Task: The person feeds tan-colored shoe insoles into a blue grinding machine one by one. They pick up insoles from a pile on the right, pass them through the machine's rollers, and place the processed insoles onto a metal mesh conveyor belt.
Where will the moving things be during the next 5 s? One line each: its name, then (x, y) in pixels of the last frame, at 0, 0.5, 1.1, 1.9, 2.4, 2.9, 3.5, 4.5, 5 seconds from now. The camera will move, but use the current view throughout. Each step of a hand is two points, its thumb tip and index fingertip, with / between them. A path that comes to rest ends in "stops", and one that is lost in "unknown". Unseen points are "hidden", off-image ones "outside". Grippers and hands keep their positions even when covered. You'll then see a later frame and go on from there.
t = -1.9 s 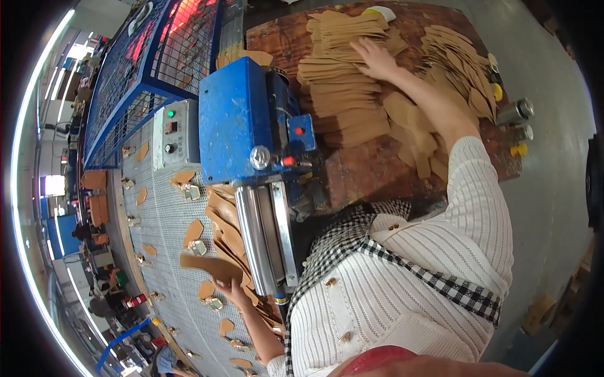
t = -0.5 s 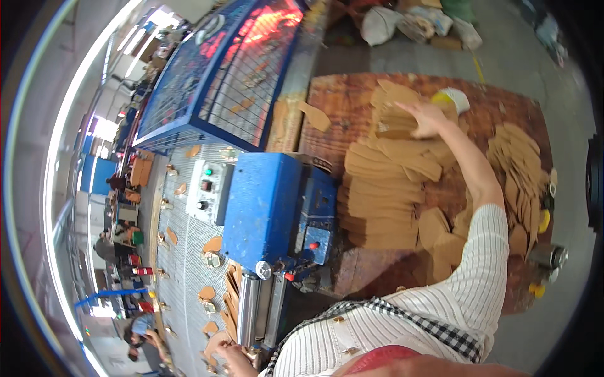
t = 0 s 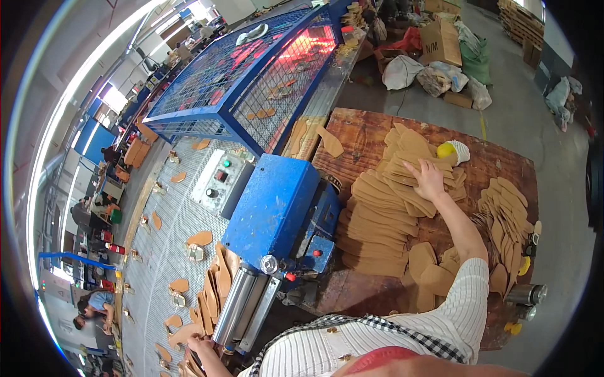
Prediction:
tan insole: (186, 334) (193, 315) (198, 295) (206, 312) (198, 315) (151, 359) hidden (156, 206) (156, 206)
stack of tan insoles: (415, 181) (403, 200) (356, 279) (351, 293) hidden hidden (389, 282) (311, 297) (307, 290)
tan insole: hidden hidden hidden hidden hidden hidden hidden (228, 339) (202, 305)
left hand: (196, 336)/(196, 339) (196, 318)/(196, 318) (200, 305)/(201, 301) (202, 327)/(198, 322) (188, 329)/(185, 325) (149, 362)/(150, 362) (176, 320)/(178, 318) (203, 278)/(209, 276) (244, 279)/(244, 263)
right hand: (418, 186)/(406, 163) (407, 213)/(388, 194) (357, 290)/(343, 277) (359, 302)/(368, 272) (351, 297)/(362, 270) (332, 280)/(353, 262) (393, 292)/(388, 278) (311, 322)/(319, 307) (304, 313)/(303, 289)

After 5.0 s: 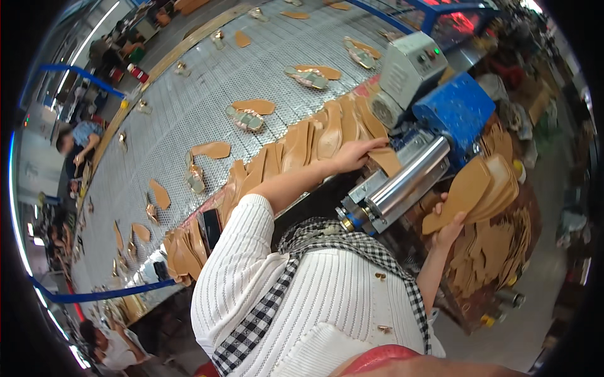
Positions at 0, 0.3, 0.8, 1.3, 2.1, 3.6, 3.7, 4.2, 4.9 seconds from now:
stack of tan insoles: (479, 191) (473, 200) (477, 211) (474, 193) (480, 213) (480, 210) (470, 204) (472, 186) (472, 198)
tan insole: (385, 160) (317, 155) (208, 54) stops
tan insole: hidden hidden (435, 212) (389, 165) (178, 93) (166, 94) stops
tan insole: hidden hidden hidden hidden hidden hidden hidden (398, 159) (150, 146)
left hand: (365, 157)/(386, 140) (315, 178)/(314, 160) (298, 125)/(304, 132) (377, 162)/(397, 148) (233, 113)/(240, 113) (200, 132)/(206, 133) (241, 133)/(247, 136) (379, 155)/(401, 145) (149, 158)/(146, 160)
right hand: (466, 212)/(457, 191) (461, 220)/(451, 200) (461, 224)/(454, 220) (456, 204)/(447, 196) (463, 233)/(462, 229) (465, 231)/(469, 227) (459, 222)/(463, 217) (455, 208)/(453, 197) (468, 214)/(459, 204)

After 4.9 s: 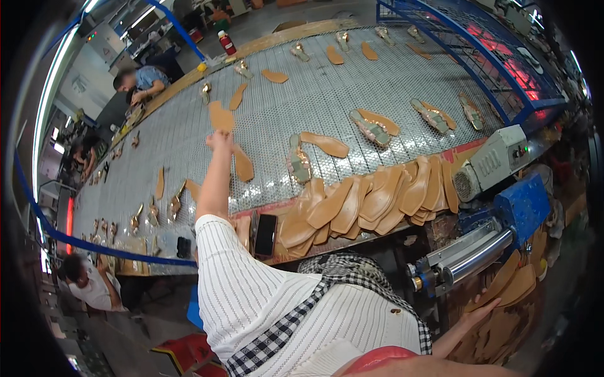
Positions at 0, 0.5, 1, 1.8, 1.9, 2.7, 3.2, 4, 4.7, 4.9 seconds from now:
stack of tan insoles: (507, 285) (504, 285) (504, 280) (503, 286) (503, 282) (505, 272) (522, 279) (482, 235) (508, 285) hidden
tan insole: (222, 117) (187, 119) stops
tan insole: hidden (477, 280) (454, 233) (171, 141) (152, 140) stops
tan insole: hidden hidden hidden hidden hidden (428, 223) (344, 188) (141, 149) (126, 163) (126, 163)
left hand: (224, 132)/(219, 132) (402, 189)/(401, 189) (426, 232)/(445, 217) (265, 155)/(270, 158) (285, 159)/(291, 162) (409, 229)/(427, 214) (339, 216)/(334, 185) (151, 157)/(150, 157) (298, 177)/(300, 172) (346, 187)/(349, 188)
right hand: (499, 296)/(494, 286) (487, 293)/(487, 286) (495, 294)/(489, 277) (490, 301)/(492, 297) (490, 300)/(492, 296) (493, 288)/(490, 279) (514, 293)/(506, 270) (471, 258)/(456, 233) (493, 299)/(500, 294) (479, 306)/(490, 302)

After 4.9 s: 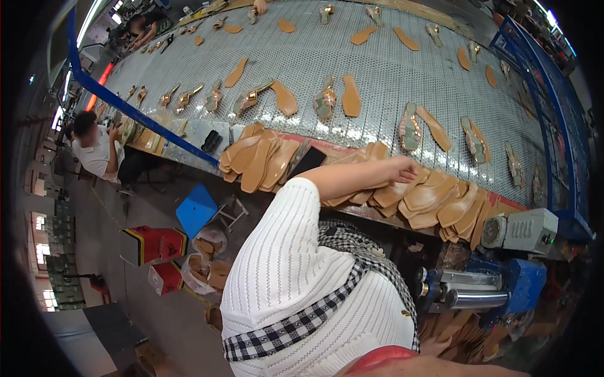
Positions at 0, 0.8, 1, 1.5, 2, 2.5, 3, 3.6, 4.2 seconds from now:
tan insole: hidden (463, 255) (429, 215) (231, 72) (161, 51) (161, 51) hidden hidden hidden
wooden stool: hidden hidden hidden hidden hidden hidden hidden (274, 264) (288, 250)
left hand: (415, 171)/(415, 173) (440, 246)/(466, 239) (415, 226)/(427, 203) (242, 84)/(246, 82) (274, 92)/(277, 95) (333, 155)/(339, 160) (360, 183)/(364, 190) (365, 180)/(366, 184) (363, 165)/(362, 172)
right hand: (450, 330)/(458, 332) (438, 306)/(444, 302) (434, 292)/(438, 289) (417, 257)/(417, 255) (406, 252)/(402, 253) (409, 252)/(400, 257) (354, 294)/(348, 293) (290, 251)/(290, 250) (291, 230)/(290, 228)

